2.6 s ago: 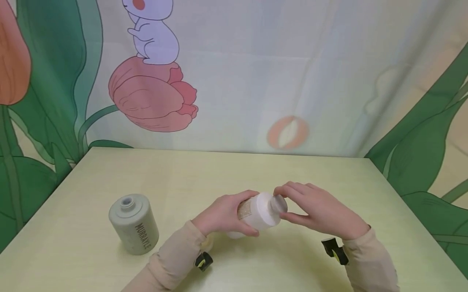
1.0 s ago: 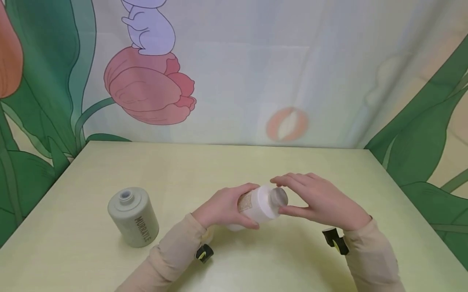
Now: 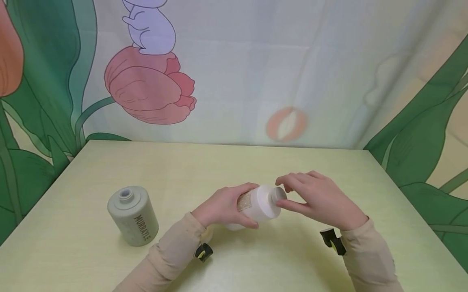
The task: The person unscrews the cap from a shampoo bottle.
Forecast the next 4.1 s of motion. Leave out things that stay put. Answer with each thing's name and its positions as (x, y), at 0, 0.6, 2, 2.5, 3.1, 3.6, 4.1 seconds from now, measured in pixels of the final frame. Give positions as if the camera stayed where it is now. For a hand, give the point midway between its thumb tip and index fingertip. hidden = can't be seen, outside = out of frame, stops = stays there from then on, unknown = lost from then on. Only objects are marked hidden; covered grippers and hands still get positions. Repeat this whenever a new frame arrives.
white shampoo bottle: (254, 206) (254, 206) (254, 206) (254, 206) (254, 206) (257, 206) (288, 197)
grey-beige bottle cap: (277, 197) (277, 197) (278, 198) (278, 198) (279, 199) (308, 192) (360, 206)
left hand: (252, 201) (253, 201) (252, 201) (252, 201) (252, 202) (257, 202) (288, 191)
right hand: (268, 191) (271, 190) (267, 193) (267, 193) (267, 195) (291, 188) (337, 200)

